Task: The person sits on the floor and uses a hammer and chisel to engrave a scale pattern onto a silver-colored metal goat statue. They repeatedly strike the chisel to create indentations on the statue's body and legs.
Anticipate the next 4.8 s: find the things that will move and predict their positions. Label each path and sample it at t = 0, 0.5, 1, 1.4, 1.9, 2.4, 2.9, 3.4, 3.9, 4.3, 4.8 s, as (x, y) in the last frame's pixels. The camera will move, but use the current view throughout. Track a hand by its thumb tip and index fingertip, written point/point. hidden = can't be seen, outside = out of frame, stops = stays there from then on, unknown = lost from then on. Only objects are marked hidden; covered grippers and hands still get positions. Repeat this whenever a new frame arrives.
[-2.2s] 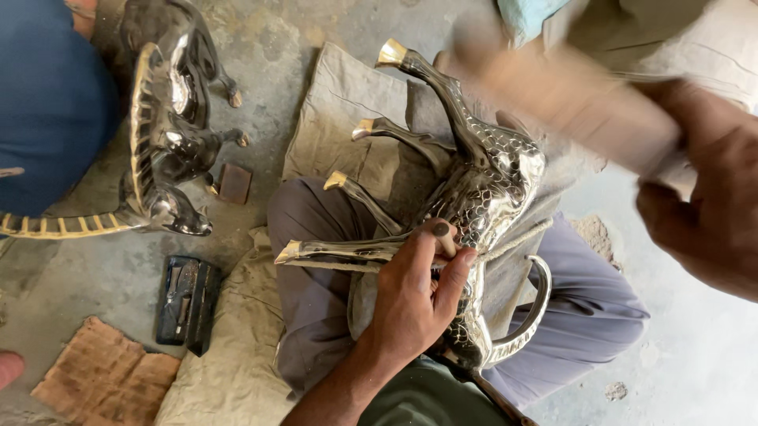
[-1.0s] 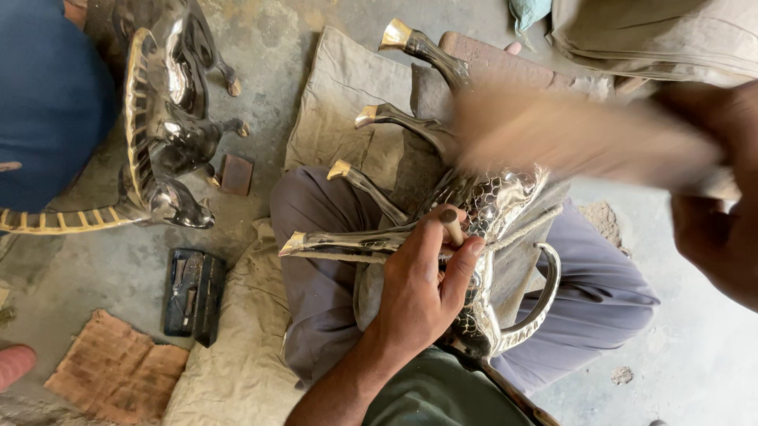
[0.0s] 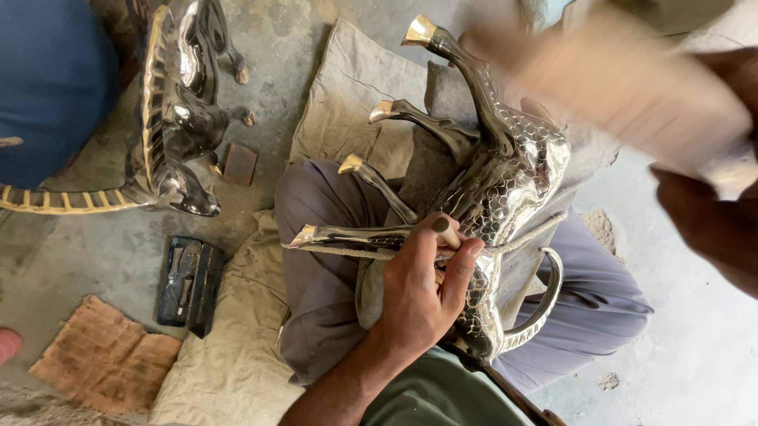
wooden mallet stick: (622, 95) (656, 76) (581, 130) (620, 110) (647, 116) (607, 125) (574, 206) (680, 314) (648, 395) outside (636, 385)
small metal chisel: (447, 233) (447, 234) (446, 235) (447, 236) (447, 237) (449, 240) (447, 252) (333, 268) (312, 243) (289, 211) (366, 282)
silver goat statue with engraved scales: (500, 201) (500, 201) (500, 201) (500, 201) (500, 201) (500, 201) (500, 201) (500, 201) (483, 221) (482, 238) (474, 245)
thin grey rope: (493, 250) (493, 250) (493, 250) (493, 250) (493, 250) (493, 250) (493, 250) (493, 250) (447, 228) (448, 255) (528, 268)
left hand: (479, 243)/(462, 233) (476, 247)/(463, 236) (473, 247)/(459, 234) (474, 248)/(462, 235) (473, 250)/(462, 232) (475, 251)/(464, 236) (475, 253)/(464, 230) (360, 270)/(349, 265) (324, 245)/(317, 244) (305, 220)/(286, 208) (397, 300)/(377, 265)
right hand: (678, 155)/(630, 100) (667, 152)/(626, 96) (661, 150)/(626, 93) (664, 150)/(618, 105) (677, 153)/(626, 107) (680, 158)/(617, 119) (645, 232)/(634, 190) (613, 385)/(628, 359) outside/(577, 401) (567, 410)/(568, 398) (561, 375)/(568, 347)

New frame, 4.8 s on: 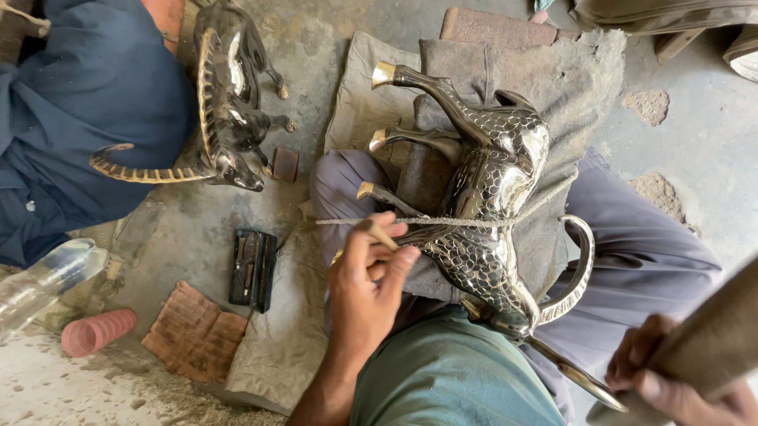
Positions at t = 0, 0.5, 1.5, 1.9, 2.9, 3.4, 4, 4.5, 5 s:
wooden mallet stick: (705, 349) (640, 206) (647, 251) (667, 224) (620, 234) (589, 253) (671, 289) (679, 284) (591, 267)
small metal chisel: (381, 235) (434, 237) (505, 237) (497, 231) (497, 241) (501, 242) stops
left hand: (410, 250)/(391, 222) (464, 244)/(450, 228) (495, 264)/(507, 222) (490, 260)/(493, 225) (489, 268)/(499, 233) (489, 269)/(504, 234) (490, 269)/(507, 233) stops
right hand: (611, 342)/(620, 315) (624, 274)/(641, 218) (632, 270)/(661, 265) (620, 244)/(639, 216) (610, 261)/(621, 245) (619, 265)/(632, 242) (604, 288)/(620, 277) (600, 303)/(610, 285) (593, 296)/(616, 277)

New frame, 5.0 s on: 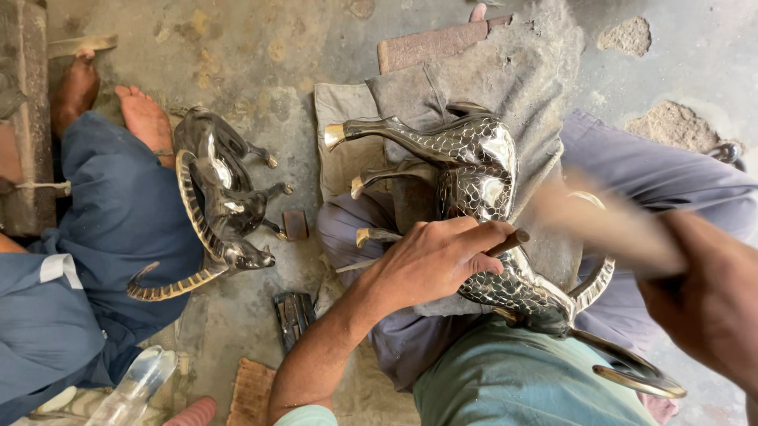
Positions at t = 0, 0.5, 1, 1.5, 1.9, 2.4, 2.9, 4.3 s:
wooden mallet stick: (616, 231) (600, 234) (588, 182) (556, 190) (589, 151) (570, 184) (636, 138) (507, 162)
small metal chisel: (510, 241) (501, 247) (454, 232) (461, 235) (464, 229) (471, 229) (475, 227) (455, 264)
left hand: (505, 270)/(512, 231) (495, 269)/(500, 239) (477, 252)/(459, 225) (477, 252)/(459, 233) (481, 253)/(465, 225) (483, 253)/(464, 226) (487, 256)/(470, 229) (481, 264)/(470, 266)
right hand: (629, 260)/(646, 234) (639, 271)/(643, 227) (631, 228)/(619, 162) (640, 192)/(611, 134) (635, 196)/(620, 135) (650, 192)/(617, 146) (660, 199)/(635, 149) (592, 162)/(516, 141)

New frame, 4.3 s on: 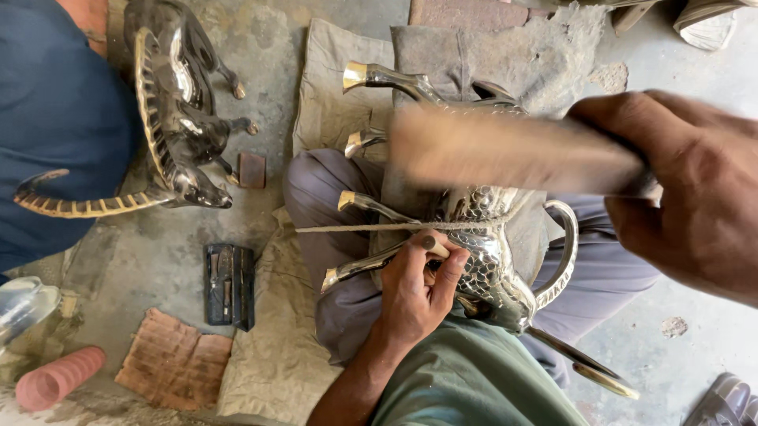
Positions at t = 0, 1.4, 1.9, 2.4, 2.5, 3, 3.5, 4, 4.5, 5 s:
wooden mallet stick: (527, 154) (529, 184) (535, 161) (519, 200) (525, 189) (527, 164) (520, 206) (520, 200) (524, 205) (543, 239)
small metal chisel: (436, 247) (438, 249) (437, 250) (438, 253) (436, 251) (435, 252) (436, 258) (435, 255) (435, 256) (423, 263)
left hand: (463, 252)/(450, 251) (463, 255)/(452, 250) (462, 255)/(450, 246) (462, 257)/(450, 247) (462, 258)/(448, 246) (461, 260)/(447, 247) (459, 261)/(448, 248) (459, 261)/(450, 251) (459, 264)/(447, 252) (448, 263)/(442, 247)
right hand: (608, 173)/(546, 133) (597, 171)/(574, 131) (614, 168)/(575, 127) (608, 182)/(570, 136) (617, 181)/(571, 145) (599, 180)/(576, 135) (597, 174)/(558, 126) (595, 191)/(568, 158) (609, 222)/(579, 174) (633, 251)/(606, 204)

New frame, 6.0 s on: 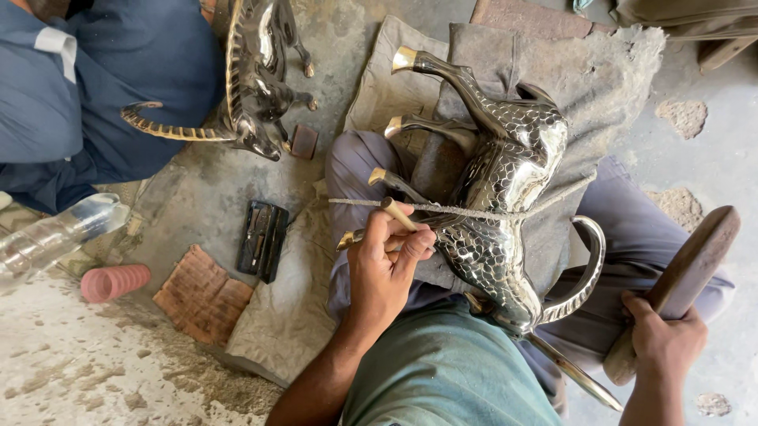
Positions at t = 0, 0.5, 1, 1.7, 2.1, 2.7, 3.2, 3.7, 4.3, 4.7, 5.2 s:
wooden mallet stick: (681, 284) (711, 218) (487, 214) (467, 221) (470, 217) (476, 216) (488, 223) (480, 227) (493, 225) (612, 193) (626, 186)
small metal chisel: (400, 217) (416, 230) (424, 263) hidden hidden hidden hidden hidden hidden (419, 215) (456, 211)
left hand: (428, 228)/(415, 210) (449, 238)/(429, 224) (452, 251)/(436, 234) (464, 255)/(449, 242) (463, 254)/(446, 239) (471, 253)/(466, 243) (481, 262)/(474, 238) (469, 259)/(457, 247) (461, 250)/(453, 234) (443, 223)/(434, 211) (479, 224)/(468, 204)
right hand: (627, 290)/(646, 299) (646, 277)/(684, 256) (530, 200)/(502, 162) (519, 213)/(485, 184) (515, 205)/(491, 181) (497, 202)/(496, 171) (542, 215)/(518, 191) (539, 216)/(507, 188) (556, 217)/(538, 193) (694, 215)/(668, 160) (704, 193)/(666, 151)

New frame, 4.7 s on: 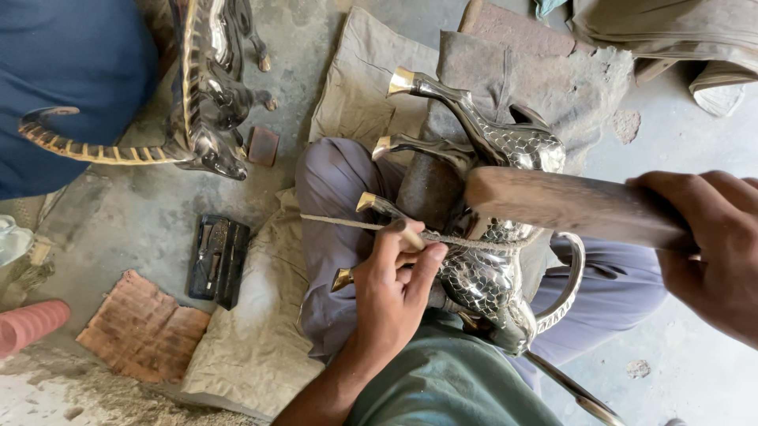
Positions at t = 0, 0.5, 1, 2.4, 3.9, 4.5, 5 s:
wooden mallet stick: (592, 208) (604, 202) (691, 201) (634, 298) (557, 221) (585, 225) (578, 197)
small metal chisel: (411, 235) (450, 231) (531, 251) (526, 271) (495, 232) (420, 216) (446, 226)
left hand: (438, 245)/(426, 230) (476, 245)/(460, 223) (521, 270)/(536, 250) (492, 259)/(523, 259) (466, 251)/(489, 231) (448, 235)/(430, 224) (475, 245)/(453, 238)
right hand: (665, 231)/(643, 180) (672, 211)/(642, 172) (648, 252)/(664, 230) (575, 300)/(588, 298) (579, 265)/(590, 228) (612, 272)/(622, 224) (656, 216)/(626, 170)

